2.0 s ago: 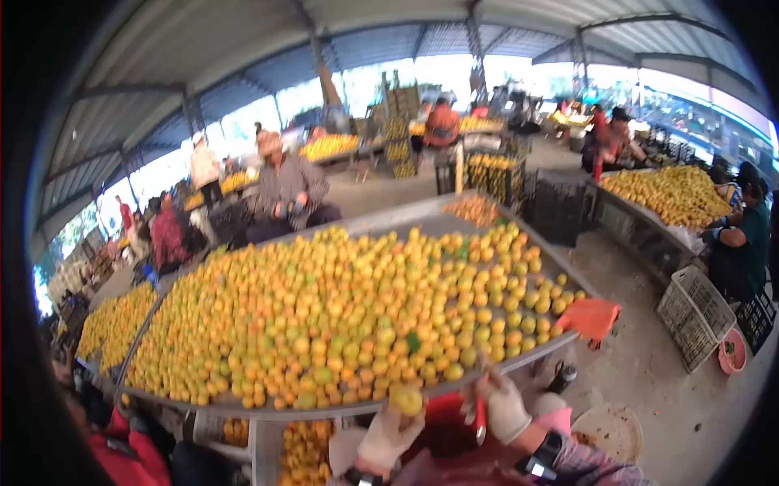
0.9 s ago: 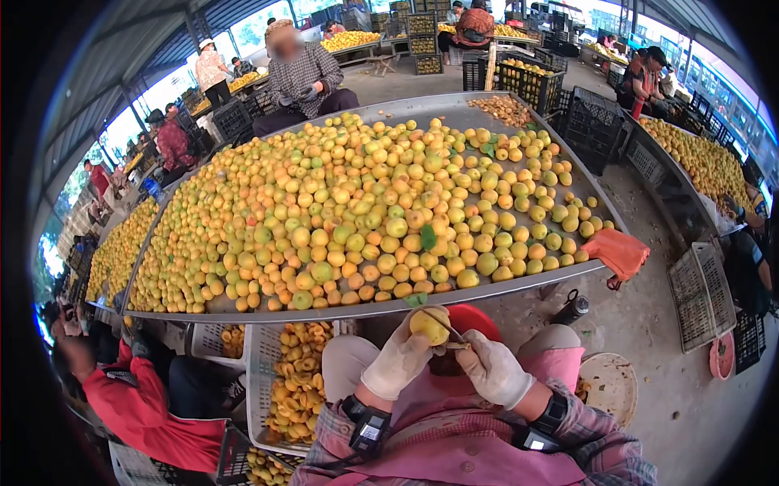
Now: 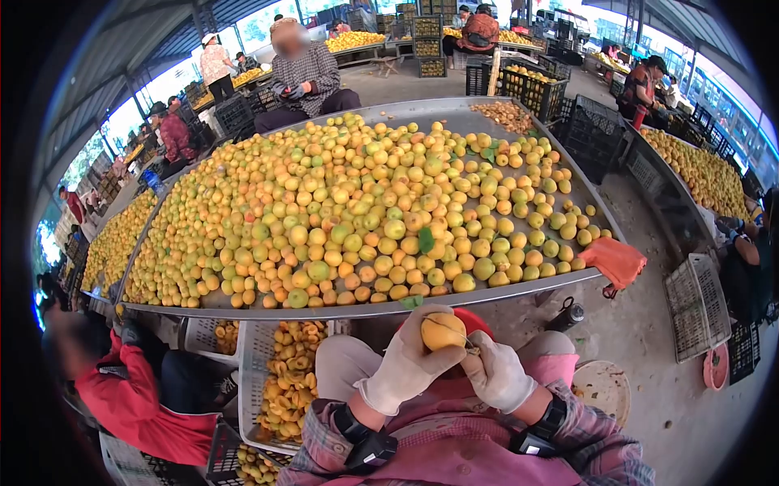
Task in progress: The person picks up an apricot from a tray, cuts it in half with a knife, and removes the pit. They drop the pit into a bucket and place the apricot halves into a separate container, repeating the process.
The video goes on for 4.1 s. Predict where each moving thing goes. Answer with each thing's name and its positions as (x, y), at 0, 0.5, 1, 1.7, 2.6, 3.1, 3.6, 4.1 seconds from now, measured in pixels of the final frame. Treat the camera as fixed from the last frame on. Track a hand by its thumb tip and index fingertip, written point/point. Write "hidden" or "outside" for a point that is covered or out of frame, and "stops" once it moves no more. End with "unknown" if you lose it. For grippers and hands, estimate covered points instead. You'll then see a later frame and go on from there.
red-handled pitting knife: (472, 352) (478, 348) (476, 350) hidden (456, 350) (462, 357) (465, 355) (456, 357)
yellow-green apricot: (443, 332) (447, 327) (447, 335) (423, 327) (421, 329) (438, 338) (436, 335) (427, 337)
left hand: (461, 349)/(449, 312) (461, 341)/(446, 306) (461, 350)/(447, 308) (440, 345)/(416, 310) (443, 347)/(413, 311) (453, 355)/(442, 321) (467, 350)/(437, 321) (445, 346)/(433, 326)
right hand: (460, 356)/(466, 346) (464, 353)/(470, 341) (466, 356)/(470, 341) (442, 356)/(441, 319) (439, 357)/(445, 345) (450, 370)/(457, 351) (452, 366)/(457, 349) (448, 369)/(451, 355)

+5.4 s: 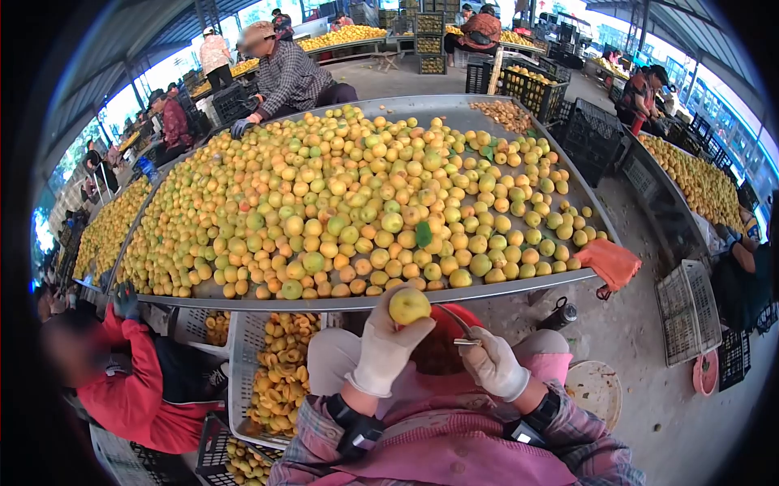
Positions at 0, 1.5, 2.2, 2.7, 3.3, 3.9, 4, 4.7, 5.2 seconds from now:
red-handled pitting knife: (469, 339) (574, 323) (575, 299) (597, 337) (630, 367) (629, 396) (621, 399) (593, 390) (481, 376)
yellow-green apricot: (409, 307) (450, 346) (448, 348) (445, 357) (453, 371) (460, 381) (458, 381) (465, 396) (459, 376)
left hand: (436, 328)/(419, 293) (453, 368)/(466, 324) (460, 374)/(466, 323) (463, 386)/(459, 334) (456, 412)/(472, 348) (476, 424)/(479, 356) (474, 417)/(486, 356) (465, 380)/(485, 359) (458, 377)/(464, 352)
right hand: (465, 353)/(462, 352) (552, 311)/(535, 331) (562, 276)/(549, 311) (576, 318)/(552, 344) (669, 356)/(610, 384) (631, 411)/(575, 411) (618, 413)/(567, 408) (537, 412)/(544, 401) (445, 383)/(457, 384)

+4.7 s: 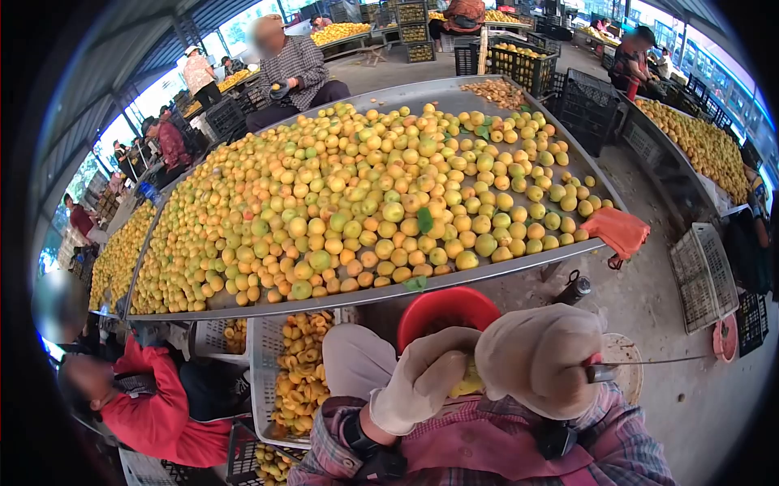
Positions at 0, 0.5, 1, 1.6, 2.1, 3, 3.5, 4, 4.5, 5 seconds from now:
red-handled pitting knife: (594, 367) (483, 357) (550, 317) (560, 284) (513, 303) (545, 291) (571, 302) (586, 330) (574, 326) (584, 323)
yellow-green apricot: (466, 379) (463, 359) (460, 344) (451, 353) (448, 369) (453, 343) (458, 355) (458, 360) (463, 370) (459, 380)
left hand: (464, 362)/(486, 340) (467, 360)/(471, 335) (461, 328)/(477, 329) (474, 364)/(465, 336) (464, 358)/(455, 334) (448, 324)/(466, 319) (461, 339)/(478, 331) (449, 346)/(473, 333) (446, 356)/(484, 341) (445, 409)/(489, 348)
right hand: (528, 394)/(544, 381) (447, 367)/(458, 367) (523, 308)/(514, 326) (557, 257)/(535, 305) (462, 305)/(477, 327) (505, 290)/(502, 317) (569, 262)/(546, 312) (591, 309)/(546, 349) (603, 290)/(563, 343) (612, 284)/(575, 338)

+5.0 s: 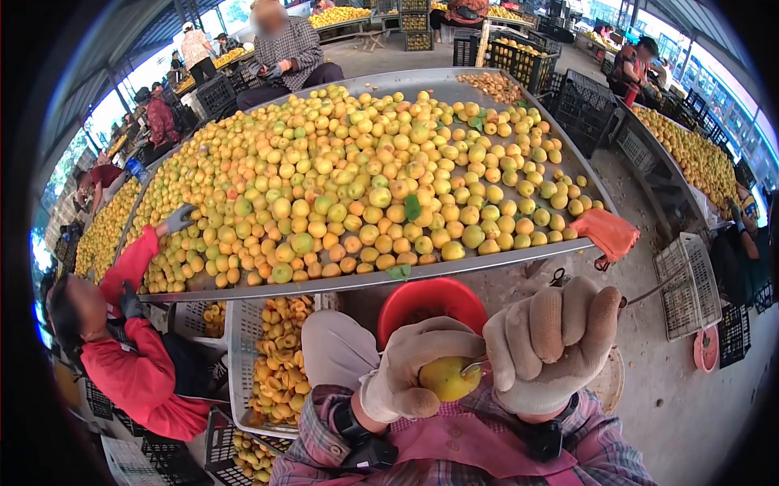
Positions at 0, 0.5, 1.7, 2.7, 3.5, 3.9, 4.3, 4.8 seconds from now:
red-handled pitting knife: (584, 323) (589, 337) (611, 345) (499, 328) (453, 311) (483, 314) (492, 314) (496, 306)
yellow-green apricot: (449, 378) (447, 369) (455, 376) (450, 354) (447, 328) (449, 326) (467, 326) (449, 318)
left hand: (435, 410)/(479, 344) (407, 415)/(483, 342) (446, 386)/(484, 342) (465, 354)/(466, 333) (460, 346)/(463, 290) (463, 335)/(459, 296) (484, 328)/(476, 296) (465, 318)/(456, 299)
right hand: (615, 285)/(574, 339) (640, 308)/(579, 347) (632, 328)/(566, 374) (456, 336)/(460, 329) (437, 306)/(423, 304) (468, 302)/(447, 323) (476, 300)/(460, 333) (481, 292)/(469, 334)

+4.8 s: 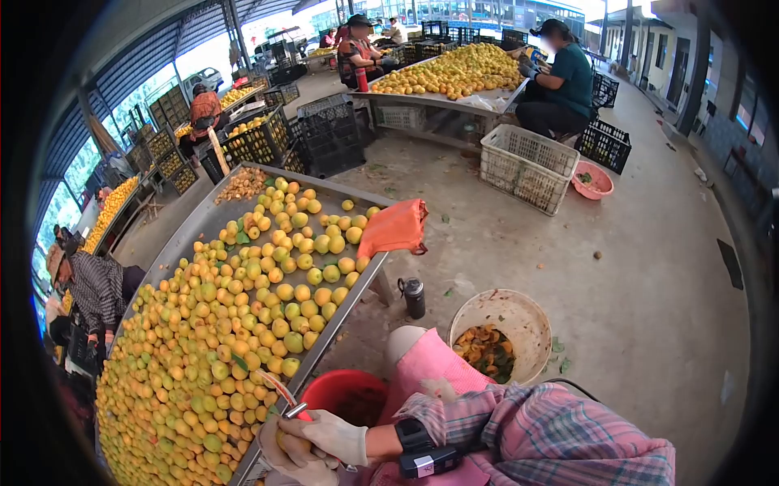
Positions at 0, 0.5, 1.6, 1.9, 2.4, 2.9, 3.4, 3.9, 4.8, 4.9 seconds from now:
red-handled pitting knife: (302, 416) (300, 437) (319, 423) (315, 431) (319, 409) (288, 409) (291, 426) (294, 371) (267, 414) (265, 397)
yellow-green apricot: (289, 444) (285, 441) (305, 430) (299, 440) (291, 437) (301, 437) (303, 436) (305, 436) (309, 447) (309, 448)
left hand: (306, 430)/(289, 423) (290, 451)/(267, 440) outside (283, 468)/(278, 451) (289, 437)/(290, 424) (317, 438)/(306, 427) (334, 437)/(314, 427) (320, 433)/(310, 417) (278, 431)/(290, 434) (279, 428)/(292, 425)
right hand: (281, 418)/(303, 448) (286, 446)/(268, 443) (302, 416)/(297, 426) (296, 431)/(291, 429) (292, 398)/(296, 404) (262, 403)/(281, 419) (268, 436)/(279, 436) (272, 387)/(296, 400) (243, 425)/(261, 434) (243, 402)/(256, 413)

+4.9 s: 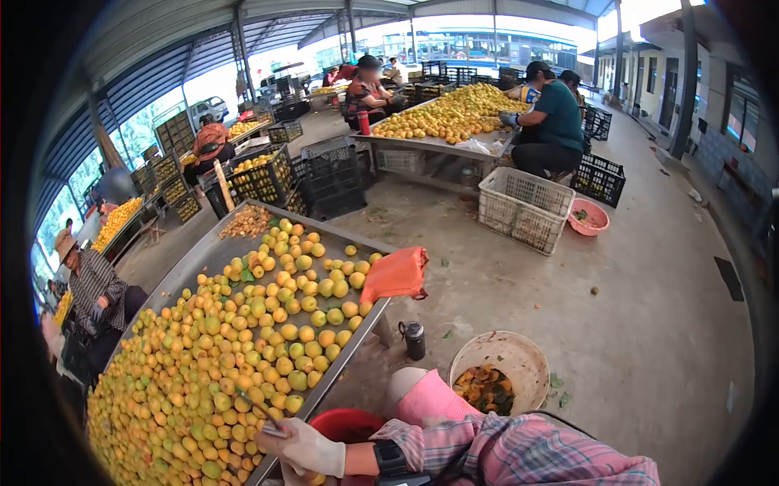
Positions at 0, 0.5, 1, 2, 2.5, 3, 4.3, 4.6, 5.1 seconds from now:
red-handled pitting knife: (275, 429) (280, 422) (280, 462) (285, 463) (289, 465) (324, 443) (369, 375) (368, 371) (361, 368)
yellow-green apricot: (314, 477) hidden hidden (258, 475) (272, 477) hidden hidden hidden hidden
left hand: (285, 458)/(298, 456) (303, 460)/(280, 457) (314, 465)/(284, 452) (253, 478)/(262, 466) (248, 478)/(275, 471) outside (227, 428)/(217, 424) (251, 381)/(234, 377) (249, 378)/(243, 373)
right hand: (254, 432)/(265, 443) (262, 434)/(276, 443) (256, 475)/(255, 465) (275, 476)/(277, 477) (289, 483)/(274, 477) (310, 450)/(310, 453) (364, 365)/(349, 376) (362, 358)/(351, 370) (354, 363)/(344, 373)

